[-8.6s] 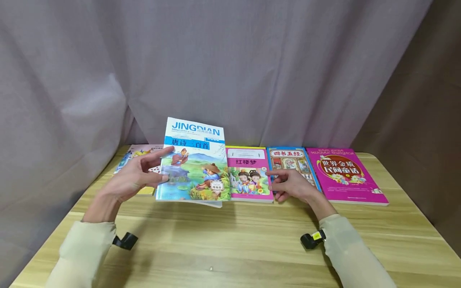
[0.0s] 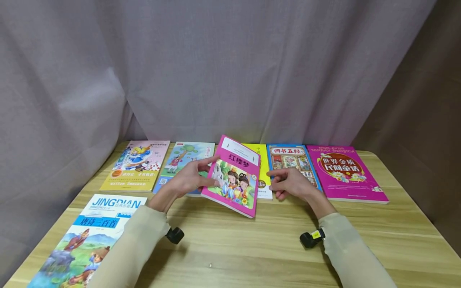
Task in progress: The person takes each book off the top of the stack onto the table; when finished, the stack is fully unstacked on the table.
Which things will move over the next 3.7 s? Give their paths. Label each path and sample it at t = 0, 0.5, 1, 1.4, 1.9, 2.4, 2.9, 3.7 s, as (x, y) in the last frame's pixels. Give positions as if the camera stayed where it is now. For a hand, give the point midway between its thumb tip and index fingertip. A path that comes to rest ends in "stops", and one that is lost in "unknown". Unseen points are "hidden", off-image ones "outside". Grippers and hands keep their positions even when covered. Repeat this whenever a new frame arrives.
pink 红楼梦 book: (233, 175) (230, 171) (217, 170) (193, 179) (172, 207) (177, 232) (173, 237) hidden
left hand: (228, 168) (223, 165) (204, 165) (179, 180) (153, 208) (159, 227) (161, 234) unknown

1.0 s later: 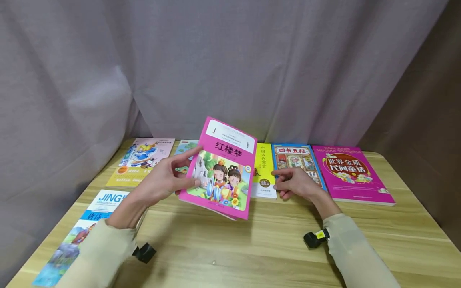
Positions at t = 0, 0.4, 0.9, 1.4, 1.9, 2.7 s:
pink 红楼梦 book: (222, 168) (199, 177) (177, 204) (182, 229) (178, 234) hidden
left hand: (209, 164) (184, 177) (159, 204) (165, 223) (165, 230) unknown

